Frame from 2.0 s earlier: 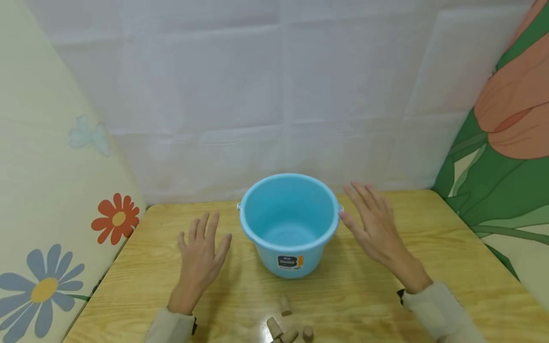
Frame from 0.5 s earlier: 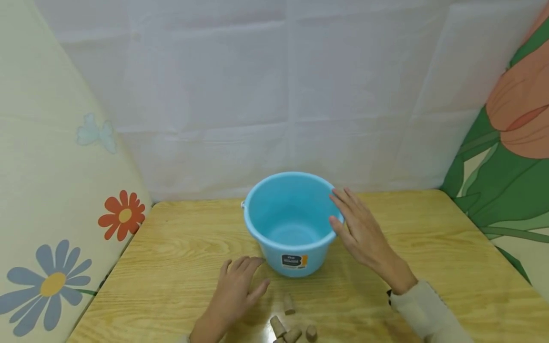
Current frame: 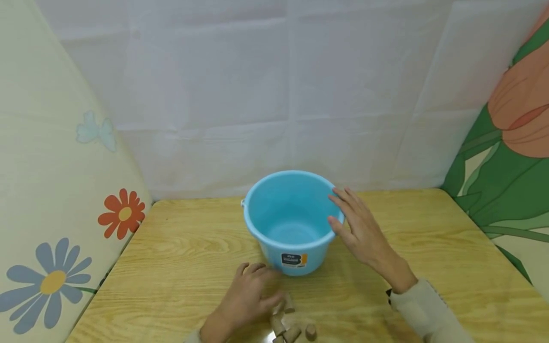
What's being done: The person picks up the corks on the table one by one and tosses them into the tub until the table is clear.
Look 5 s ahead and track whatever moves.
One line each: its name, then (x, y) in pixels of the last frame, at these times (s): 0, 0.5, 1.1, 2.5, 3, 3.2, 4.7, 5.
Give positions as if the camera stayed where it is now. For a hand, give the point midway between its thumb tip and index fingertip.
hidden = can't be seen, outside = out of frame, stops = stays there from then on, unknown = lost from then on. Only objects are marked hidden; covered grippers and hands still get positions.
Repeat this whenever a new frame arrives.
small tan cork: (289, 304) (289, 303) (286, 302) (234, 238) (227, 222) (227, 217) (258, 210) (258, 209)
left hand: (286, 288) (292, 298) (291, 305) (236, 242) (230, 226) (230, 221) (260, 213) (260, 213)

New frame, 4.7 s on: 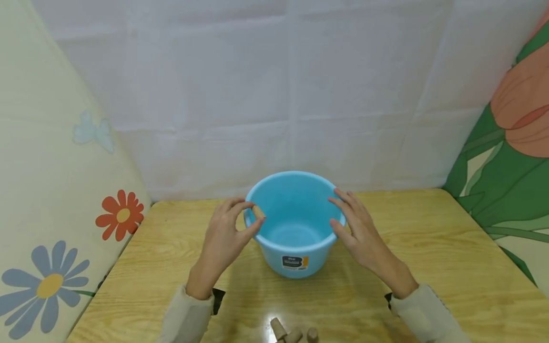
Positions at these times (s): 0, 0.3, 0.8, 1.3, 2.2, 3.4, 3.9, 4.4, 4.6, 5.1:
small tan cork: (258, 212) (258, 212) (310, 230) stops
left hand: (260, 215) (260, 215) (259, 215) (257, 215) (240, 232) (273, 292) (280, 322) (279, 335) stops

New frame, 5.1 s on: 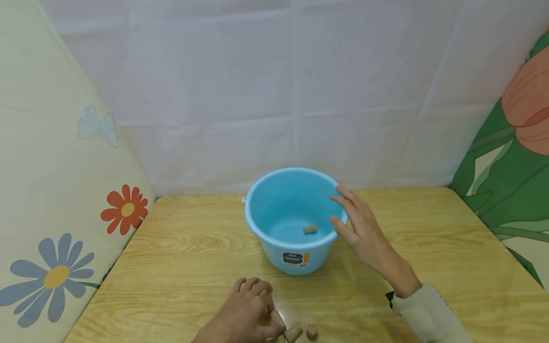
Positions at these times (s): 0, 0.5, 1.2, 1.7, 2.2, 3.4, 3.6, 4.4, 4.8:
tan cork: (277, 320) (271, 301) (257, 272) (247, 255) (244, 240) (257, 219) (261, 220) (263, 220) (317, 230)
left hand: (277, 328) (271, 308) (255, 278) (246, 260) (242, 244) (256, 224) (260, 225) stops

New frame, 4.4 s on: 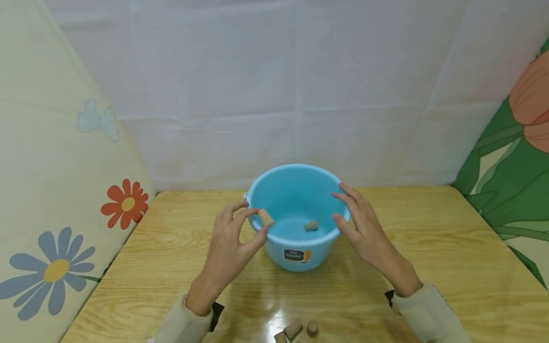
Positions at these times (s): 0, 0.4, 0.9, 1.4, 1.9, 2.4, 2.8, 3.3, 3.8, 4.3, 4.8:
tan cork: (266, 218) (323, 229) stops
left hand: (264, 223) (264, 222) (263, 222) (254, 231) (262, 257) (273, 291) (279, 313) (280, 326) (278, 338) (280, 340) (282, 341)

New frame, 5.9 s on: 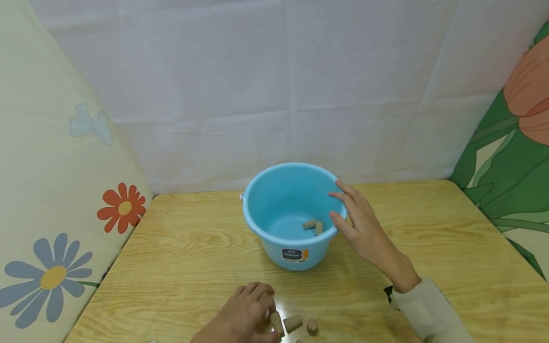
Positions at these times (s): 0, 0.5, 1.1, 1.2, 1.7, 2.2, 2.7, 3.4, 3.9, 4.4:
tan cork: (276, 323) (271, 305) (257, 277) (254, 272) (242, 245) (244, 226) (256, 216) (266, 216) (294, 222) (322, 229)
left hand: (280, 329) (272, 312) (257, 284) (254, 278) (242, 249) (245, 231) (256, 223) (266, 221) stops

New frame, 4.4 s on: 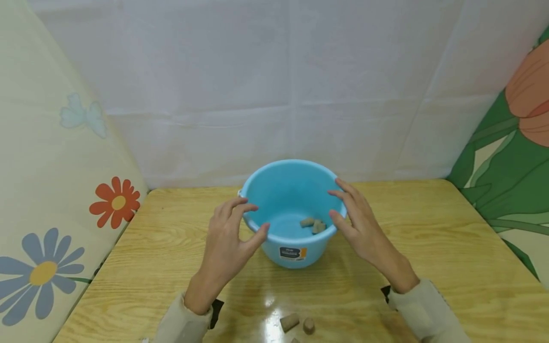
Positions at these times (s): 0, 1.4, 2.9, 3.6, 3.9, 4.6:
tan cork: (289, 322) (289, 322) (289, 322) (291, 325) (291, 326) (286, 302)
left hand: (263, 220) (253, 252) (283, 306) (288, 330) (288, 332) (280, 308)

